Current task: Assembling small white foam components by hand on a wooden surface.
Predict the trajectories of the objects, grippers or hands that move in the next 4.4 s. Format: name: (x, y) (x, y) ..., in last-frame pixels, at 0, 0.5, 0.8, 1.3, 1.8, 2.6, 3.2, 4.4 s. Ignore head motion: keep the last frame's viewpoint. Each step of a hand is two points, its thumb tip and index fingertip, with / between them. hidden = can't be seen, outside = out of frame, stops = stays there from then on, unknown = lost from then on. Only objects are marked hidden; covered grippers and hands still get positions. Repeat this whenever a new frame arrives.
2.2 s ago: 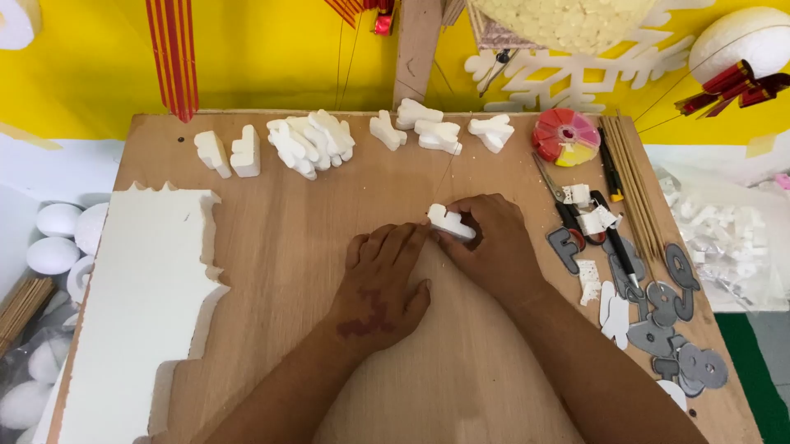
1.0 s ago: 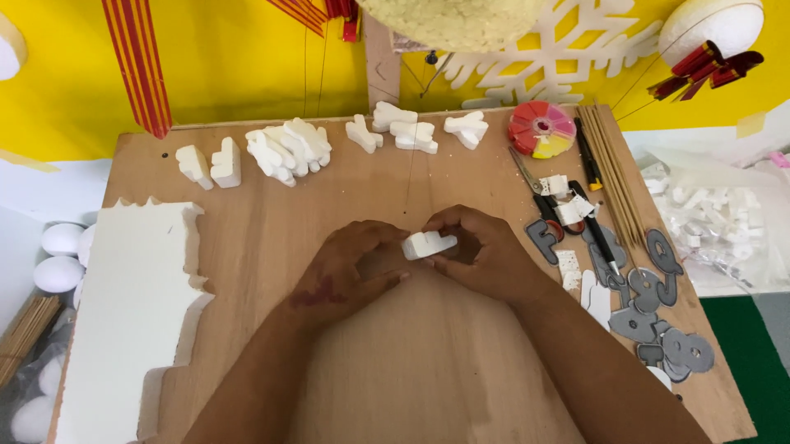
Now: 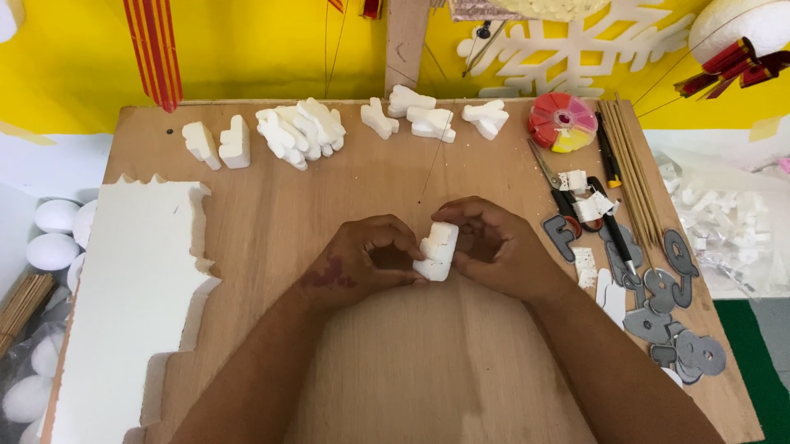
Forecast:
white foam letter F: (437, 252) (440, 254) (436, 255) (434, 255) (440, 267) (440, 240) (446, 222) (443, 209)
left hand: (420, 279)/(425, 258) (416, 275)/(429, 234) (421, 276)/(433, 242) (425, 279)/(437, 238) (436, 302)/(431, 256) (408, 251)/(413, 235) stops
right hand: (446, 258)/(438, 221) (453, 252)/(450, 211) (456, 241)/(450, 213) (448, 263)/(449, 235) (442, 249)/(436, 235) (436, 257)/(432, 223) (444, 234)/(439, 204) (439, 218)/(435, 192)

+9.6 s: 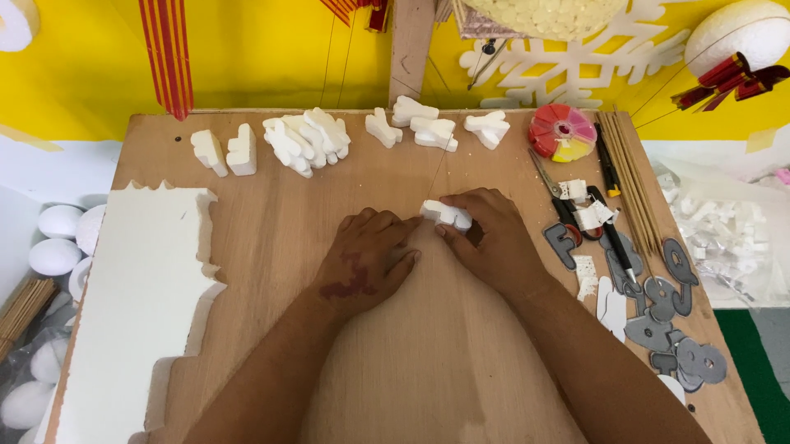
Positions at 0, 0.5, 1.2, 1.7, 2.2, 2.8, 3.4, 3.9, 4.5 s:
white foam letter F: (446, 215) (446, 214) (445, 216) (445, 216) (445, 216) (445, 216) (445, 217) (445, 219) (460, 252)
right hand: (442, 223)/(440, 197) (441, 224)/(440, 198) (441, 225)/(441, 200) (440, 226)/(443, 202) (440, 227)/(443, 204) (436, 227)/(445, 204) (433, 228)/(446, 206) (430, 229)/(450, 211) (470, 223)/(469, 206)

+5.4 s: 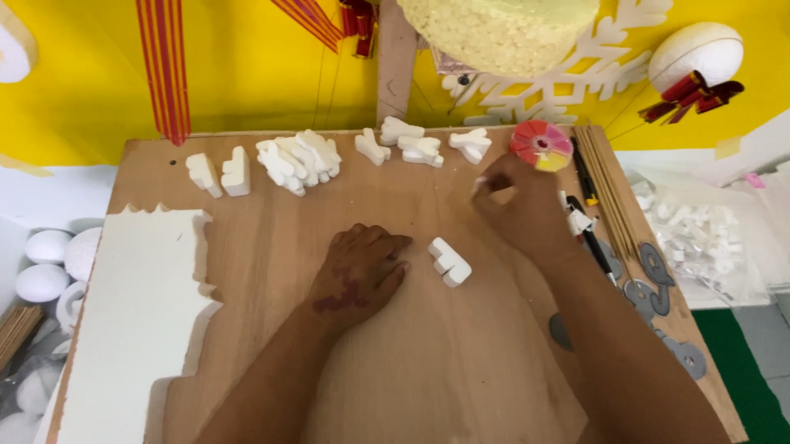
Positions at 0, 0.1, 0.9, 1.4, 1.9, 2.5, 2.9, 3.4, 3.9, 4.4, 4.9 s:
tiny white foam scrap: (479, 184) (519, 172) hidden hidden hidden hidden hidden hidden hidden hidden hidden
left hand: (400, 267)/(407, 249) (400, 266)/(406, 249) (411, 274)/(415, 249) (421, 271)/(425, 258) (420, 270)/(419, 256) (427, 282)/(422, 248) (422, 276)/(421, 250) (430, 282)/(428, 245) (430, 282)/(432, 256) (437, 307)/(436, 268) (432, 288)/(434, 278)
right hand: (479, 193)/(483, 176) (523, 182)/(523, 164) (451, 279)/(445, 244) (458, 276)/(446, 246) (456, 276)/(456, 244) (459, 275)/(461, 245) (456, 285)/(459, 239) (459, 281)/(454, 248) (459, 275)/(455, 246) (470, 270)/(464, 244) (450, 300)/(440, 233)

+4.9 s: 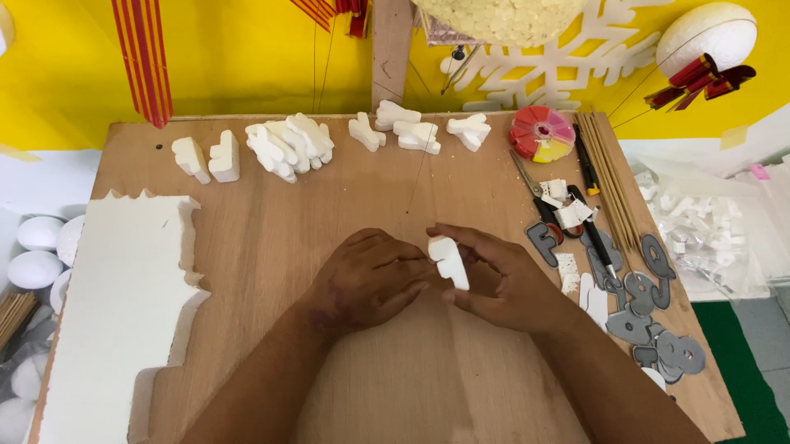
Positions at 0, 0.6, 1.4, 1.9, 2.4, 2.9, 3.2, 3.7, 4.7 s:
white foam letter F: (448, 261) (451, 271) (449, 272) (445, 259) (464, 225) (428, 191) (421, 188) (415, 192) (415, 196)
left hand: (426, 280)/(428, 270) (426, 279)/(428, 250) (426, 282)/(431, 254) (413, 271)/(418, 249) (355, 235)/(367, 221) (373, 195)/(376, 182) (377, 203)/(390, 173) (385, 201)/(397, 179) (389, 207)/(397, 187)
right hand: (444, 293)/(434, 224) (465, 269)/(431, 243) (457, 271)/(431, 238) (449, 277)/(441, 242) (465, 240)/(465, 213) (436, 201)/(428, 177) (430, 198)/(422, 174) (423, 203)/(416, 176) (424, 207)/(419, 181)

